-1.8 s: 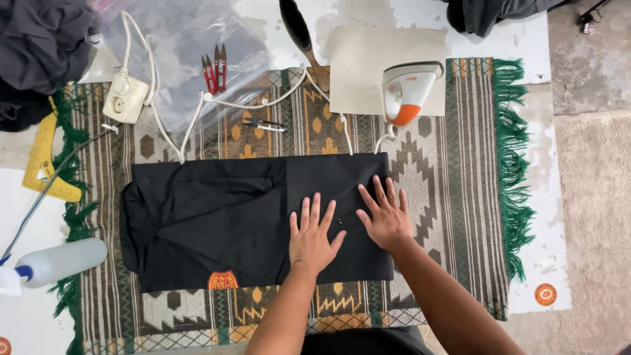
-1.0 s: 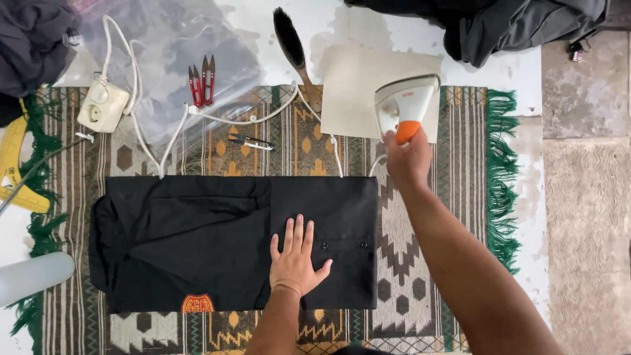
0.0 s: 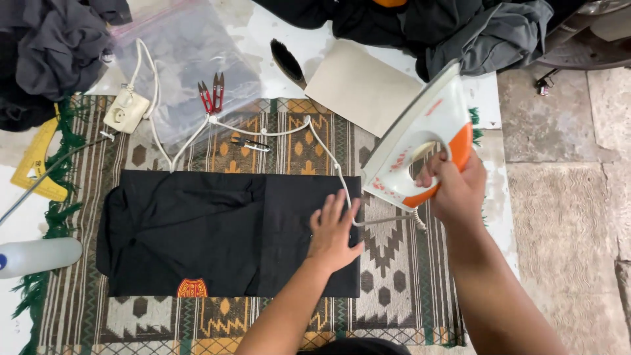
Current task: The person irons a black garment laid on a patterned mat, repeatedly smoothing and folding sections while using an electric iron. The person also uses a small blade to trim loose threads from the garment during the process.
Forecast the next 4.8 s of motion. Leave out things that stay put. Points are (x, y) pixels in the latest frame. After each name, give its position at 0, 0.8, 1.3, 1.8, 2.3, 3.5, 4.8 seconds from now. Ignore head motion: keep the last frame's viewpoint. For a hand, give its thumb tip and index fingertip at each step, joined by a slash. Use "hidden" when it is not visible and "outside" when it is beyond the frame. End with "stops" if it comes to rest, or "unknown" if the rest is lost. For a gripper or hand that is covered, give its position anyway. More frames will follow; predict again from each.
white and orange electric iron: (424, 143) (400, 238) (346, 258) (348, 260) (355, 285) (326, 278) (372, 218)
white knotted iron power cord: (308, 123) (202, 296) (196, 257) (235, 265) (222, 251) stops
left hand: (361, 244)/(358, 200) (267, 353)/outside (267, 288)/(265, 265) outside (270, 284)/(270, 279) (257, 286)/(254, 268) (295, 263)/(283, 238)
right hand: (436, 166)/(444, 158) (406, 249)/(408, 245) (347, 269)/(354, 259) (351, 273)/(357, 263) (355, 301)/(356, 288) (321, 285)/(334, 282) (353, 232)/(377, 225)

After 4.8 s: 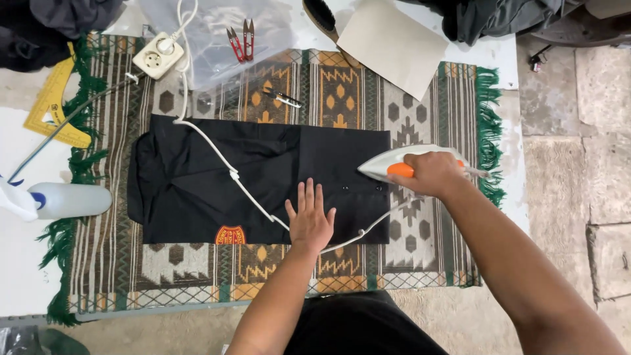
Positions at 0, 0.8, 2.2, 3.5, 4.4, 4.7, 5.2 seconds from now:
white and orange electric iron: (406, 166) (393, 136) (330, 143) (363, 172) (444, 206) (479, 198) (470, 192)
white knotted iron power cord: (264, 211) (264, 211) (264, 211) (264, 211) (267, 213) (271, 228) (293, 173)
left hand: (333, 209)/(318, 187) (337, 204)/(313, 181) (321, 214)/(308, 190) (319, 246)/(310, 226) (311, 275)/(304, 258) (301, 269)/(288, 274) (307, 184)/(290, 190)
right hand: (393, 176)/(412, 172) (375, 130)/(398, 134) (309, 144)/(334, 141) (348, 173)/(371, 170) (455, 197)/(452, 214) (489, 197)/(485, 212) (474, 196)/(474, 204)

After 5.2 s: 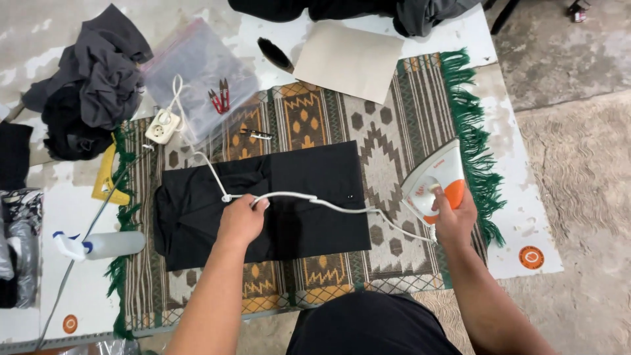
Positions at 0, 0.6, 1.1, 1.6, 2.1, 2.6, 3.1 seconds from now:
white and orange electric iron: (436, 184) (446, 137) (451, 144) (453, 149) stops
black folded garment with orange patch: (264, 207) (264, 207) (264, 207) (264, 207) (269, 212) (276, 210) (283, 214)
white knotted iron power cord: (276, 194) (322, 85) (318, 99) stops
left hand: (268, 203)/(260, 209) (351, 150)/(334, 108) (313, 255)/(314, 234) (313, 269)/(313, 250) (256, 266)/(247, 258) (192, 254)/(196, 264) (206, 262)/(209, 269)
right hand: (441, 188)/(444, 196) (442, 151)/(453, 150) (446, 159)/(453, 160) (446, 178)/(471, 163) (359, 200)/(372, 202) (365, 195)/(370, 203) (385, 196)/(389, 204)

